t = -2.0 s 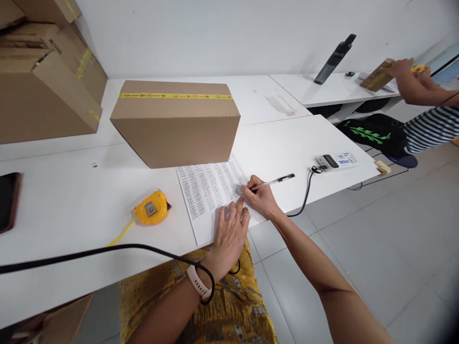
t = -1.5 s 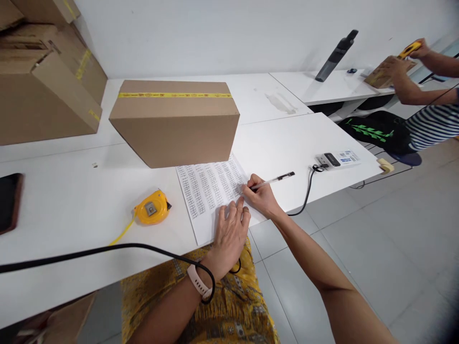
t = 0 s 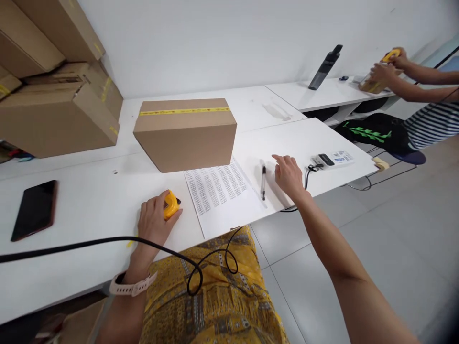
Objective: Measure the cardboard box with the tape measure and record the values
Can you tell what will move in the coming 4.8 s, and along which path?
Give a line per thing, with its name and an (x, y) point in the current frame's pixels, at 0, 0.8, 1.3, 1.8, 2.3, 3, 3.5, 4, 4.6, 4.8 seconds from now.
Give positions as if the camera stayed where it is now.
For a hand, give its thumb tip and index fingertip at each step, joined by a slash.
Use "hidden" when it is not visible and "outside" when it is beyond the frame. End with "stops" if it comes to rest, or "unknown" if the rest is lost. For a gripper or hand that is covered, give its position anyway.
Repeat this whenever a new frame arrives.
cardboard box with yellow tape stripe: (186, 133) (194, 166) (184, 197) stops
yellow tape measure: (169, 204) (107, 245) (150, 279) (85, 226) (97, 214) (92, 212) (88, 206) (89, 203) outside (239, 266)
left hand: (179, 208)/(169, 193) (94, 257)/(113, 222) (168, 296)/(167, 223) (84, 211)/(119, 190) (103, 209)/(129, 198) (98, 208)/(122, 197) (93, 201)/(119, 194) (93, 198)/(120, 191) outside/(201, 276) (255, 289)/(243, 243)
right hand: (278, 166)/(271, 157) (214, 204)/(204, 188) (172, 258)/(180, 246) (254, 125)/(260, 136) (234, 147)/(241, 158) (230, 148)/(240, 161) (230, 149)/(240, 161) (230, 149)/(241, 161) (219, 112)/(221, 124) (186, 128)/(193, 139)

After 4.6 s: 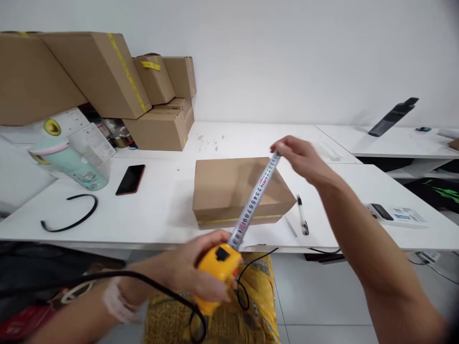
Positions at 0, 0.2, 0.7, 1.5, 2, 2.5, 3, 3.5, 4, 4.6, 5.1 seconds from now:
cardboard box with yellow tape stripe: (238, 191) (238, 191) (238, 191) (238, 189) (240, 170) (239, 171) (239, 171) (239, 173) (232, 164) (228, 162) (228, 162)
yellow tape measure: (217, 275) (268, 257) (273, 253) (180, 215) (217, 227) (239, 248) (245, 252) (185, 234) (190, 202) (222, 254) (233, 251)
left hand: (228, 295)/(241, 250) (286, 264)/(276, 244) (286, 242)/(278, 240) (190, 218)/(185, 200) (228, 231)/(222, 208) (253, 253)/(244, 234) (262, 260)/(250, 235) (201, 237)/(188, 210) (202, 204)/(193, 192) (226, 268)/(233, 234) (235, 267)/(240, 219)
right hand: (277, 142)/(274, 151) (245, 148)/(247, 157) (252, 157)/(251, 165) (274, 187)/(275, 171) (267, 146)/(261, 149) (263, 148)/(250, 137) (262, 149)/(248, 143) (262, 157)/(275, 133) (258, 176)/(274, 156) (309, 173)/(292, 163) (260, 230)/(261, 237)

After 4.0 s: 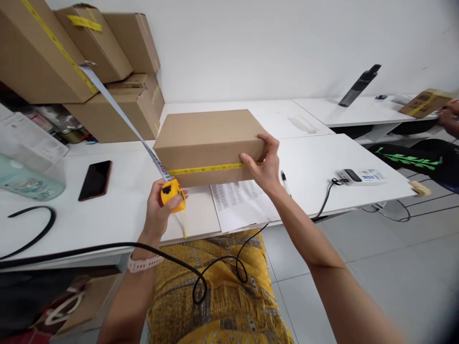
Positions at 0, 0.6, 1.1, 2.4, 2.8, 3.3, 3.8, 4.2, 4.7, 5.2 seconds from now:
yellow tape measure: (172, 195) (214, 242) (225, 236) (196, 198) stops
left hand: (184, 196)/(172, 184) (220, 255)/(223, 220) (228, 251)/(228, 203) (271, 233)/(269, 205) (268, 217)/(269, 202) stops
right hand: (241, 156)/(256, 132) (295, 144)/(276, 137) (249, 211)/(252, 218) (274, 176)/(265, 181) (263, 184)/(265, 186) (264, 186)/(269, 191) stops

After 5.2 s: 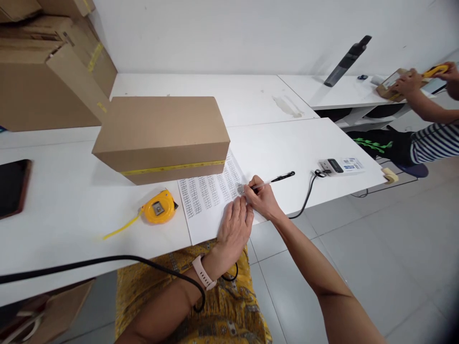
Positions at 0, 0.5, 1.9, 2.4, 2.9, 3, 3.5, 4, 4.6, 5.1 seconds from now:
yellow tape measure: (158, 208) (158, 208) (158, 208) (158, 208) (158, 208) (158, 208) (158, 208) (158, 208) (163, 207) (147, 210)
black and clear pen: (271, 181) (273, 181) (271, 181) (273, 181) (273, 181) (272, 181) (272, 181) (278, 191) (243, 206) (243, 206)
right hand: (245, 187)/(251, 192) (245, 187)/(252, 192) (247, 187)/(252, 192) (248, 186)/(254, 191) (248, 186)/(254, 191) (248, 186)/(254, 191) (248, 187)/(253, 191) (260, 174)/(259, 175) (277, 173)/(272, 161) (164, 196)/(175, 206)

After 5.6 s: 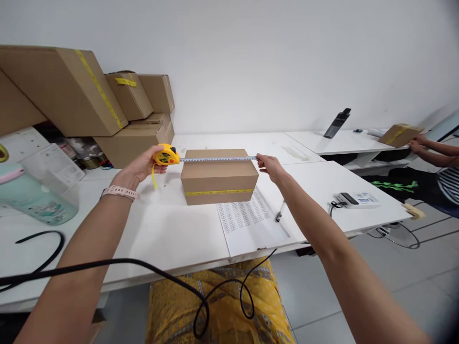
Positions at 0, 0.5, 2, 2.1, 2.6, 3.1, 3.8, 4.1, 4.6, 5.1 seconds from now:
cardboard box with yellow tape stripe: (219, 176) (219, 176) (219, 176) (219, 176) (222, 173) (221, 162) (220, 162) (220, 162) (220, 162) (220, 181)
yellow tape measure: (166, 157) (169, 160) (217, 208) (193, 213) (171, 180) (227, 215) (233, 228) (235, 227) (235, 228) (215, 244)
left hand: (167, 146)/(173, 152) (168, 151)/(174, 154) (222, 203)/(222, 199) (201, 208)/(196, 197) (177, 175)/(179, 171) (239, 220)/(229, 205) (247, 229)/(236, 218) (246, 231)/(237, 217) (246, 231)/(236, 217) (228, 254)/(215, 226)
right hand: (256, 154)/(259, 161) (244, 158)/(247, 165) (245, 125)/(238, 136) (257, 128)/(247, 139) (247, 153)/(249, 154) (240, 140)/(237, 143) (237, 141)/(226, 139) (237, 140)/(226, 139) (238, 139)/(227, 136) (235, 164)/(233, 160)

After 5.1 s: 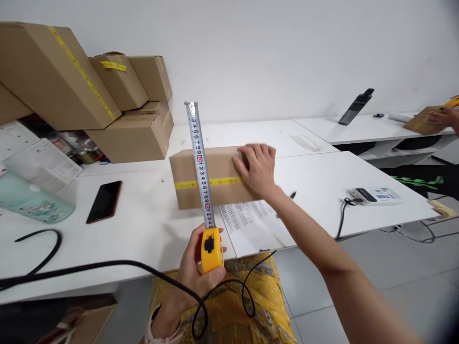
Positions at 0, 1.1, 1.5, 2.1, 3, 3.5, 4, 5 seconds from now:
cardboard box with yellow tape stripe: (219, 177) (217, 183) (217, 183) (232, 167) (236, 161) stops
yellow tape measure: (211, 250) (214, 240) (189, 172) (216, 159) (227, 151) stops
black and clear pen: (290, 199) (290, 199) (290, 199) (290, 199) (306, 210) (258, 220) (265, 215) (265, 217)
paper sheet with columns of numbers: (252, 225) (249, 232) (249, 230) (248, 219) (260, 216) (256, 210) stops
left hand: (225, 263)/(213, 228) (222, 254)/(211, 221) (203, 187)/(196, 158) (227, 182)/(225, 155) (254, 262)/(250, 232) (246, 253)/(250, 238) stops
right hand: (234, 159)/(233, 154) (267, 227)/(263, 222) (261, 223)/(266, 208) (263, 224)/(267, 207) (302, 207)/(293, 199) (249, 212)/(239, 213) (238, 216)/(244, 222) (239, 223)/(245, 225)

